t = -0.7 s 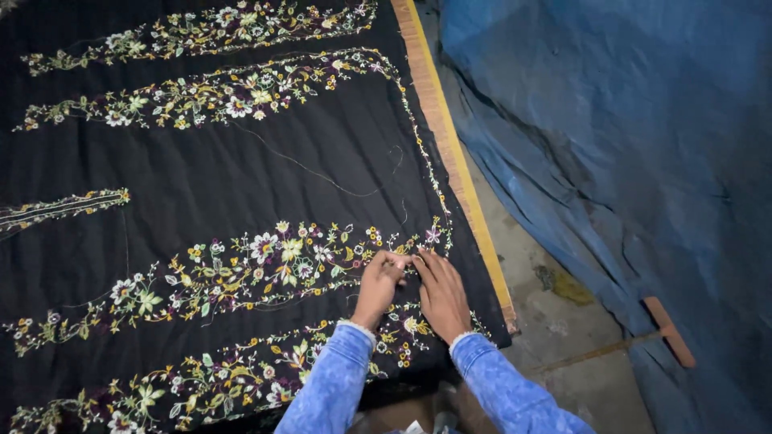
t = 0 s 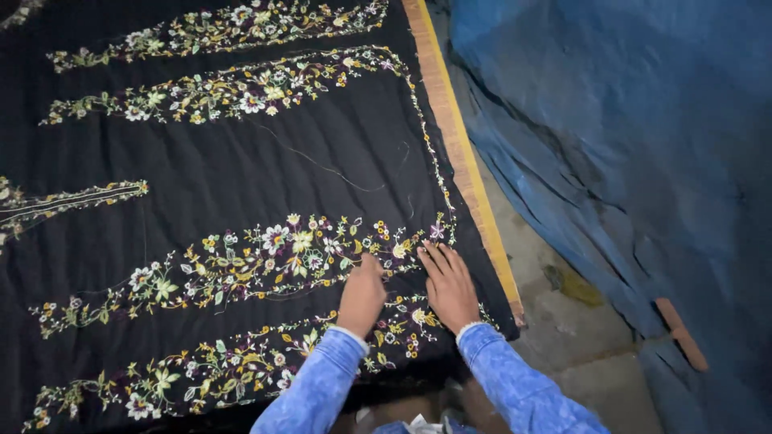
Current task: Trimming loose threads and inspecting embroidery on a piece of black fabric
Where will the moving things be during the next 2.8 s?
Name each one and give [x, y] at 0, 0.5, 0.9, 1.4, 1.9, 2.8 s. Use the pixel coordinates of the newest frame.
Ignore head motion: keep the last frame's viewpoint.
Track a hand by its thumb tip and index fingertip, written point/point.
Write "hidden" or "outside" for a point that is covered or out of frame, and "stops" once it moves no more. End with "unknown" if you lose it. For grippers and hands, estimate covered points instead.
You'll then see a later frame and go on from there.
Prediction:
left hand: [374, 284]/[371, 265] [387, 284]/[387, 288] [388, 281]/[371, 278] [394, 260]/[403, 272] [355, 280]/[370, 282] [370, 302]/[367, 299]
right hand: [432, 275]/[418, 250] [433, 275]/[418, 248] [434, 276]/[419, 250] [434, 278]/[419, 250] [427, 277]/[414, 249] [415, 285]/[405, 260]

